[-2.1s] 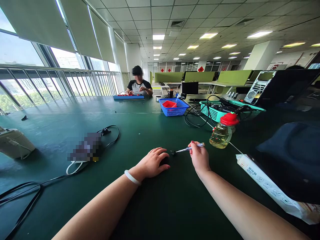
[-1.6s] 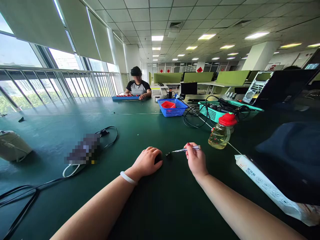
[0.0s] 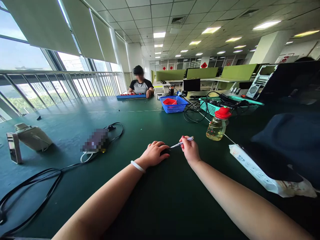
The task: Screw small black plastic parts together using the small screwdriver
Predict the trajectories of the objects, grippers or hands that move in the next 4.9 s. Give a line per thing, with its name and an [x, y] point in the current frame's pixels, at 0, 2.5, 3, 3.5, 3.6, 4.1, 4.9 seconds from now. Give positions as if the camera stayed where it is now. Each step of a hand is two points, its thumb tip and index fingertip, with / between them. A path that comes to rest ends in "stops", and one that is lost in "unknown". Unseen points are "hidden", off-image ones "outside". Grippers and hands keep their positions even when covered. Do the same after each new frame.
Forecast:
black plastic housing: [165, 152] [66, 186] [66, 186] [66, 186] [66, 186] [72, 182] [78, 175]
left hand: [170, 156]/[170, 149] [66, 168]/[67, 175] unknown

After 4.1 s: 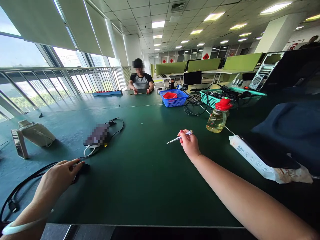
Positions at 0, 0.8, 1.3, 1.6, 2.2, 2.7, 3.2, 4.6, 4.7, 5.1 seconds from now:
black plastic housing: [77, 173] [83, 167] [82, 169] [81, 171] [85, 167] [83, 166] [85, 167] [88, 167] [87, 166] [154, 142]
right hand: [180, 130]/[178, 137] [179, 130]/[178, 138] [178, 131]/[177, 138] [178, 132]/[176, 138] [177, 132]/[176, 139] [177, 132]/[176, 139] [176, 133]/[175, 139] [176, 133]/[175, 140] [176, 133]/[175, 140] [174, 136]/[171, 135]

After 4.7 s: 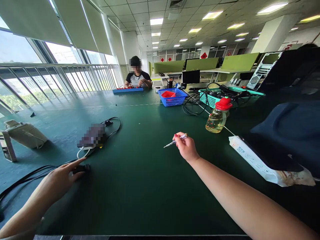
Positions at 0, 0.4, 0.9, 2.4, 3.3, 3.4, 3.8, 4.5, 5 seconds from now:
small silver screwdriver: [175, 141] [175, 138] [177, 139] [170, 145] [168, 151] [168, 150] [167, 150] [169, 146] [169, 146]
black plastic housing: [81, 169] [152, 144] [160, 141] stops
left hand: [83, 169]/[84, 159] [155, 146]/[155, 137] [161, 145]/[163, 133] [161, 145]/[162, 135] [160, 145]/[162, 136] [161, 145]/[162, 136] [161, 145]/[160, 139] stops
right hand: [175, 134]/[174, 141] [172, 137]/[170, 136] [174, 135]/[173, 142] [168, 144]/[164, 143] [165, 148]/[163, 151] [166, 148]/[164, 151] [165, 148]/[163, 150] [166, 145]/[165, 147] [167, 144]/[166, 147]

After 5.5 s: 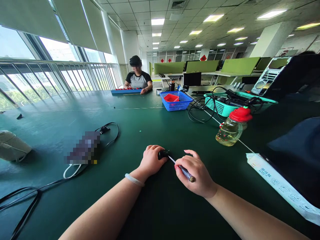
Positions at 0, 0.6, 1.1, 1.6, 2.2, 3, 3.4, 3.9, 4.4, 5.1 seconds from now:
small silver screwdriver: [181, 168] [181, 167] [184, 165] [188, 160] [189, 155] [188, 150] [187, 150] [187, 150] [193, 153] [190, 154]
right hand: [178, 166]/[176, 169] [179, 165]/[177, 168] [180, 162]/[180, 166] [184, 155]/[183, 160] [190, 145]/[186, 154] [189, 145]/[186, 148] [188, 145]/[185, 148] [189, 145]/[187, 149] [195, 145]/[191, 154] [186, 152]/[184, 156]

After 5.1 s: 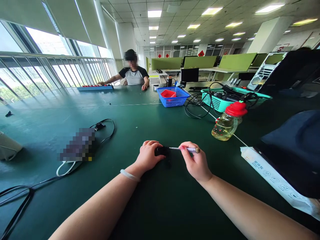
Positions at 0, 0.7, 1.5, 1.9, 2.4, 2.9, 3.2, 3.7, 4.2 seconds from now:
small silver screwdriver: [185, 149] [181, 158] [181, 150] [180, 150] [180, 149] [182, 147] [182, 148] [186, 143] [185, 146]
black plastic housing: [161, 151] [162, 152] [162, 152] [161, 150] [160, 146] [153, 145] [155, 148] [167, 160] [161, 168]
left hand: [164, 157]/[162, 147] [166, 159]/[163, 148] [165, 157]/[163, 149] [164, 153]/[164, 147] [164, 148]/[165, 141] [152, 144]/[154, 139] [159, 146]/[158, 144] [179, 171]/[173, 154] [171, 175]/[163, 167]
right hand: [181, 147]/[179, 150] [177, 156]/[176, 160] [178, 148]/[175, 151] [178, 149]/[175, 152] [176, 148]/[174, 151] [180, 147]/[177, 148] [180, 147]/[176, 149] [185, 142]/[181, 141] [183, 145]/[179, 145]

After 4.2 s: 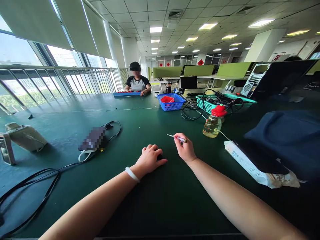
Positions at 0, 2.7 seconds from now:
black plastic housing: [159, 157] [77, 170]
left hand: [166, 161]/[161, 157] [74, 164]/[80, 158]

